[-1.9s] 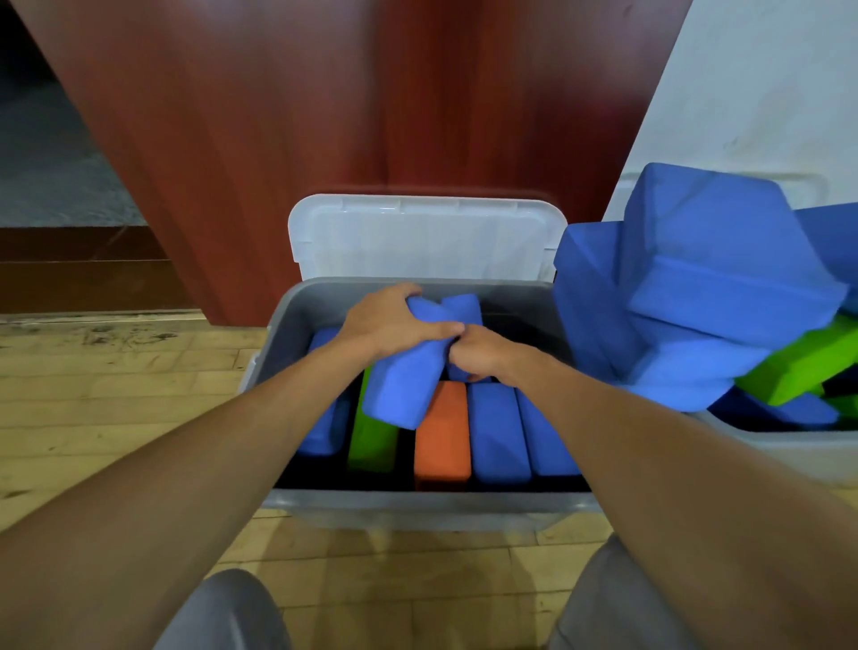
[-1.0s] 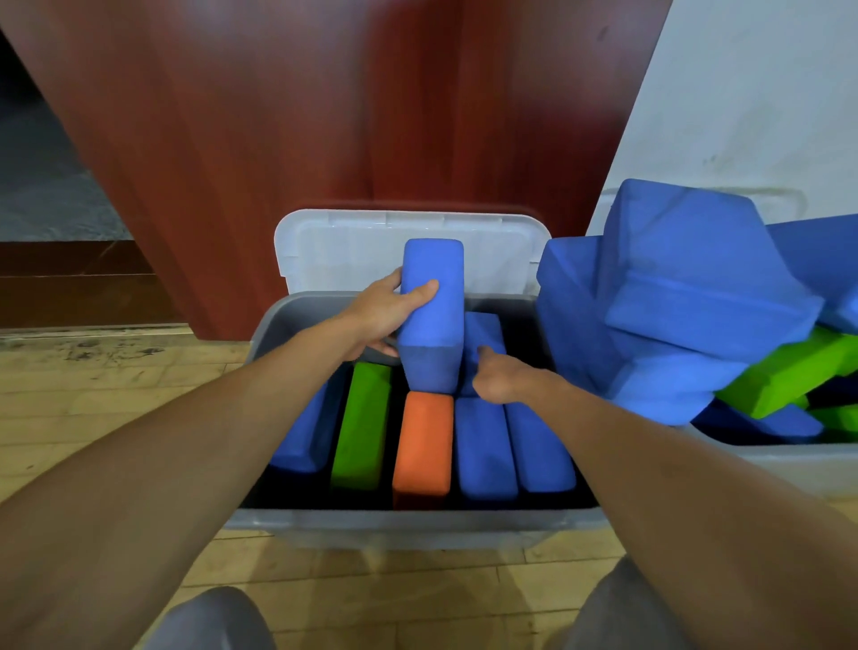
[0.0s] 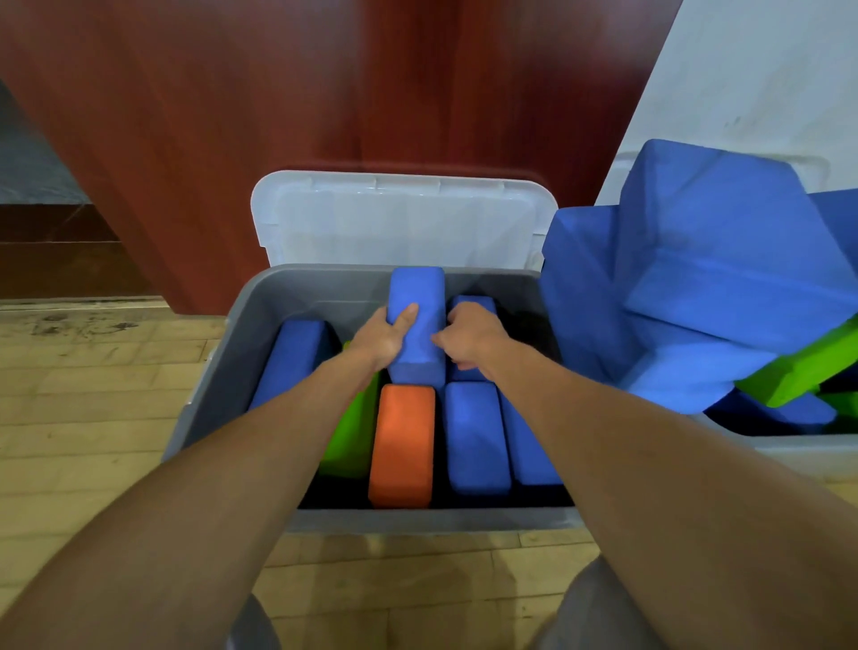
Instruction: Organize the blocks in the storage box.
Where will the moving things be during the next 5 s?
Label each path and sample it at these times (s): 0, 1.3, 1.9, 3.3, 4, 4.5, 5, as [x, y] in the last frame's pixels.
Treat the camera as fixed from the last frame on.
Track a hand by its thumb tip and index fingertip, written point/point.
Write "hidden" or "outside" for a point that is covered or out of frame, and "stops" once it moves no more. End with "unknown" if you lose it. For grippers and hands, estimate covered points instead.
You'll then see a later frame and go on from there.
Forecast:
blue foam block: [291, 362] [298, 378] [286, 416] [259, 430] [254, 429] [260, 432] [259, 435]
green foam block: [353, 436] [353, 436] [353, 436] [342, 415] [343, 395] [327, 444] [335, 438]
left hand: [417, 302]/[407, 311] [311, 419]/[319, 371] [320, 408]/[313, 367] [261, 423]/[277, 388] [267, 410]/[282, 379] [283, 422]/[286, 380] [277, 433]/[289, 385]
right hand: [436, 333]/[441, 339] [392, 365]/[381, 345] [377, 373]/[368, 350] [313, 367]/[339, 334] [326, 360]/[356, 318] [310, 455]/[332, 365] [334, 426]/[344, 369]

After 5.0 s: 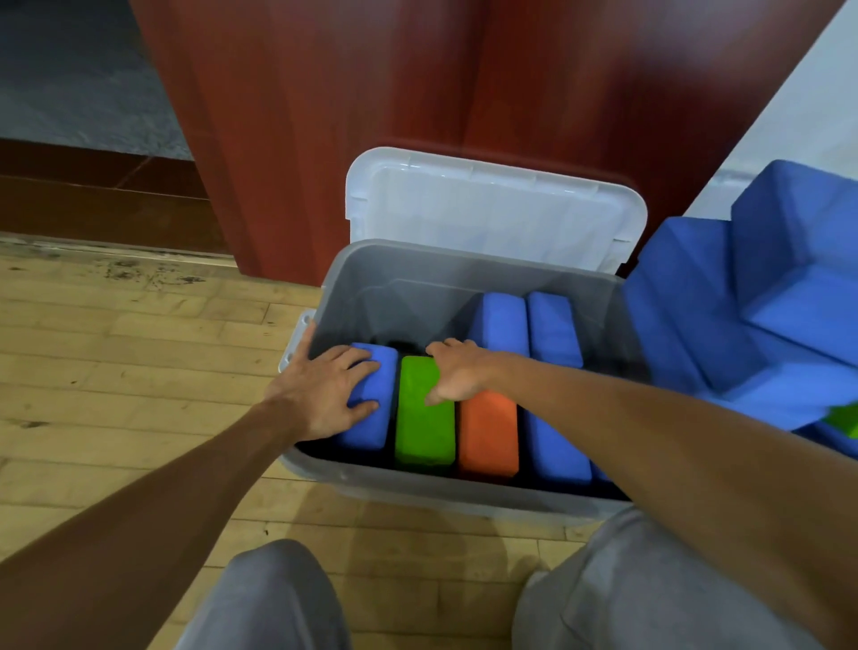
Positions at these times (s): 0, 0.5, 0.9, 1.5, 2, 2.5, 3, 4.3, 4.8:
blue foam block: [802, 255] [802, 255] [828, 261] [793, 184] [489, 209] [408, 252] [374, 259] [379, 279] [379, 279]
blue foam block: [717, 302] [717, 302] [717, 302] [717, 302] [717, 302] [717, 302] [717, 302] [758, 308] [755, 263]
left hand: [381, 399]/[380, 356] [433, 342]/[438, 323] [725, 245]/[716, 258] [827, 186]/[761, 193] [446, 209]/[444, 196] [377, 271]/[376, 284] [362, 246]/[344, 253] [728, 298]/[709, 314] [748, 283]/[699, 297]
right hand: [423, 400]/[429, 347] [508, 299]/[507, 293] [839, 232]/outside outside [502, 204]/[580, 187] [419, 232]/[449, 239] [382, 232]/[402, 243] [841, 312]/outside outside

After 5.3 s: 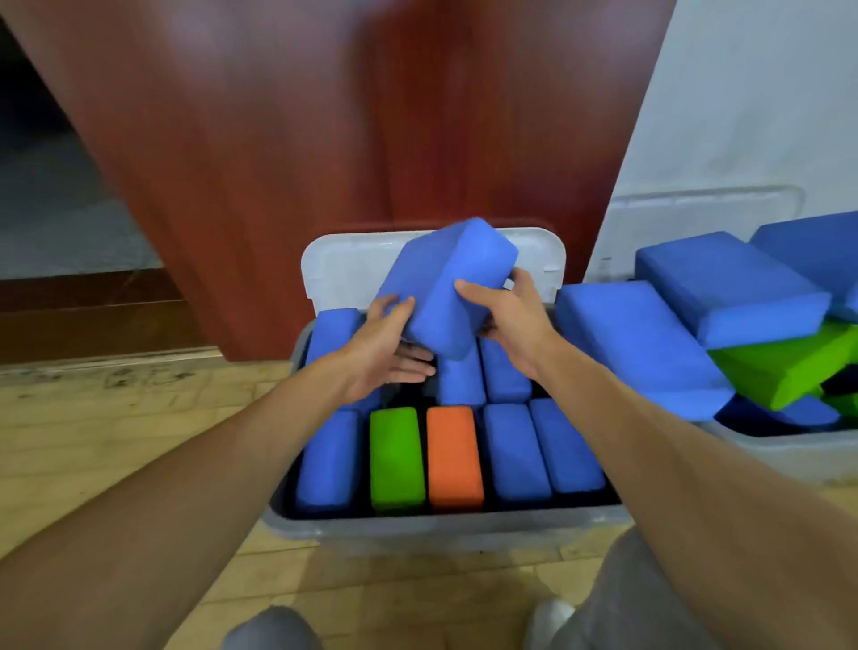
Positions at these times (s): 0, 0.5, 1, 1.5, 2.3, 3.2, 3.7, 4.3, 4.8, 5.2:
blue foam block: [446, 284] [403, 331] [392, 348] [390, 356] stops
blue foam block: [641, 346] [641, 346] [641, 346] [641, 346] [618, 336] [597, 320] [535, 323] [545, 340] [535, 360] [533, 358]
left hand: [415, 299]/[406, 300] [375, 318]/[385, 327] [371, 348]/[365, 337] [431, 352]/[443, 343] [614, 365]/[585, 371] [487, 423]/[485, 398] [495, 374]/[489, 356] [543, 344]/[529, 354] [509, 382]/[505, 370] [343, 356]/[326, 335]
right hand: [456, 284]/[484, 272] [412, 319]/[428, 306] [415, 345]/[418, 354] [513, 338]/[513, 341] [659, 352]/[698, 371] [599, 299]/[650, 280] [551, 295]/[549, 329] [558, 336]/[555, 347] [549, 354]/[551, 336] [445, 374]/[445, 348]

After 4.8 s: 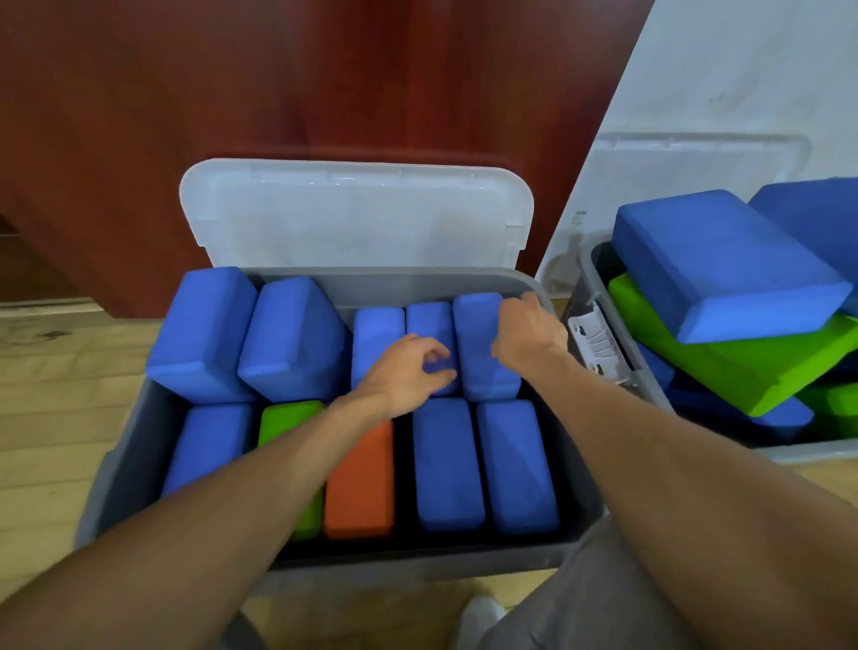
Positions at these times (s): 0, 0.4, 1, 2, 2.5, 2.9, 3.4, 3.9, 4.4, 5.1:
blue foam block: [208, 446] [208, 446] [208, 446] [208, 446] [208, 446] [208, 446] [208, 446] [208, 446] [208, 446] [208, 496]
blue foam block: [204, 334] [207, 315] [242, 337] [245, 351] [260, 344] [258, 352] stops
blue foam block: [292, 339] [292, 339] [315, 349] stops
blue foam block: [484, 344] [482, 343] [482, 343] [482, 343] [482, 343] [481, 336] [488, 333] [478, 342] [475, 339] [456, 361]
left hand: [450, 373]/[447, 357] [222, 340]/[200, 307] [237, 383]/[244, 322] [235, 420]/[246, 351] [247, 406]/[266, 346] [335, 394]/[317, 350] [448, 427]/[446, 369] [432, 432]/[434, 376] [408, 422]/[424, 369] [266, 469]/[230, 414]
right hand: [502, 338]/[506, 314] [367, 363]/[371, 326] [331, 402]/[307, 356] [284, 401]/[275, 352] [303, 399]/[285, 357] [453, 373]/[479, 328] [482, 369]/[490, 329] [474, 387]/[480, 349] [472, 377]/[479, 338] [348, 468]/[362, 385]

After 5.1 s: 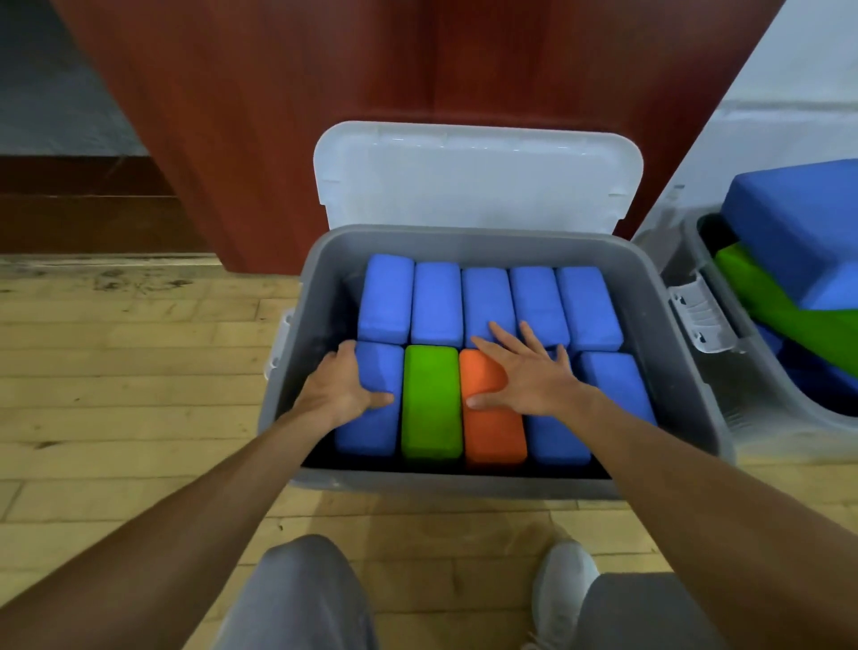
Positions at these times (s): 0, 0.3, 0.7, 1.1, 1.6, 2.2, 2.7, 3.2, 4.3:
blue foam block: [371, 402] [368, 400] [347, 402] [364, 384] stops
left hand: [392, 397]/[357, 349] [388, 392]/[363, 302] [371, 393]/[364, 309] [397, 390]/[390, 316] [486, 392]/[505, 338] [525, 400]/[523, 337] [529, 392]/[518, 328] [405, 417]/[400, 331] [612, 229]/[593, 255]
right hand: [466, 402]/[474, 333] [449, 395]/[462, 325] [403, 406]/[410, 324] [435, 404]/[441, 327] [591, 376]/[598, 328] [577, 375]/[575, 325] [554, 375]/[572, 327] [539, 385]/[568, 330] [777, 282]/[742, 306]

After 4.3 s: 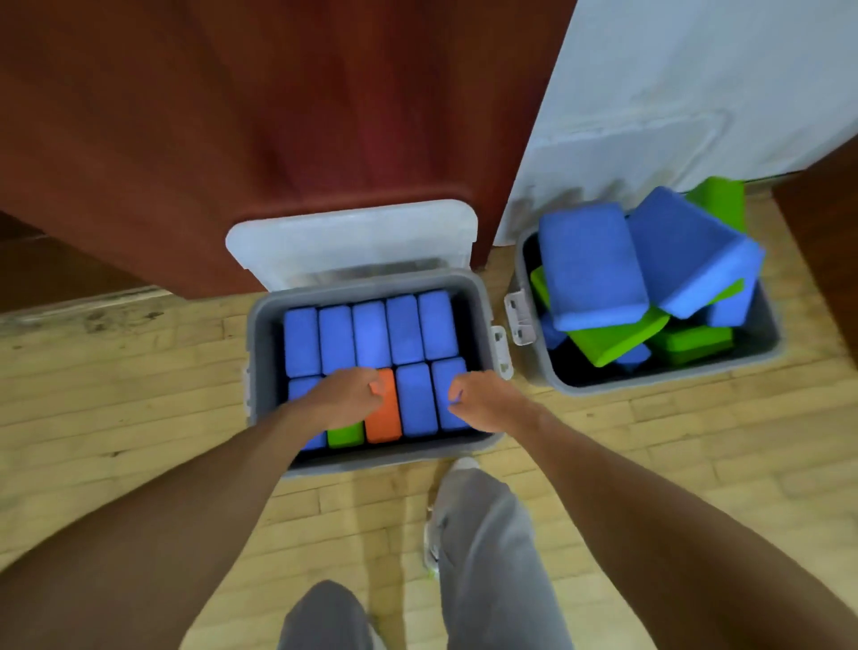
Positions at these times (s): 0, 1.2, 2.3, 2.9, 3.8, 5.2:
blue foam block: [591, 265] [591, 265] [589, 261] [599, 268] [598, 318] [517, 369]
blue foam block: [690, 251] [690, 251] [675, 247] [667, 179] [588, 243] [511, 301]
left hand: [376, 395]/[379, 393] outside/[836, 431] [654, 288]/[638, 279] [634, 223]/[621, 240] [592, 253]/[577, 259] [507, 335]/[491, 340]
right hand: [458, 399]/[455, 400] outside [715, 236]/[739, 235] [746, 177]/[742, 186] [631, 248]/[629, 259] [554, 331]/[547, 331]

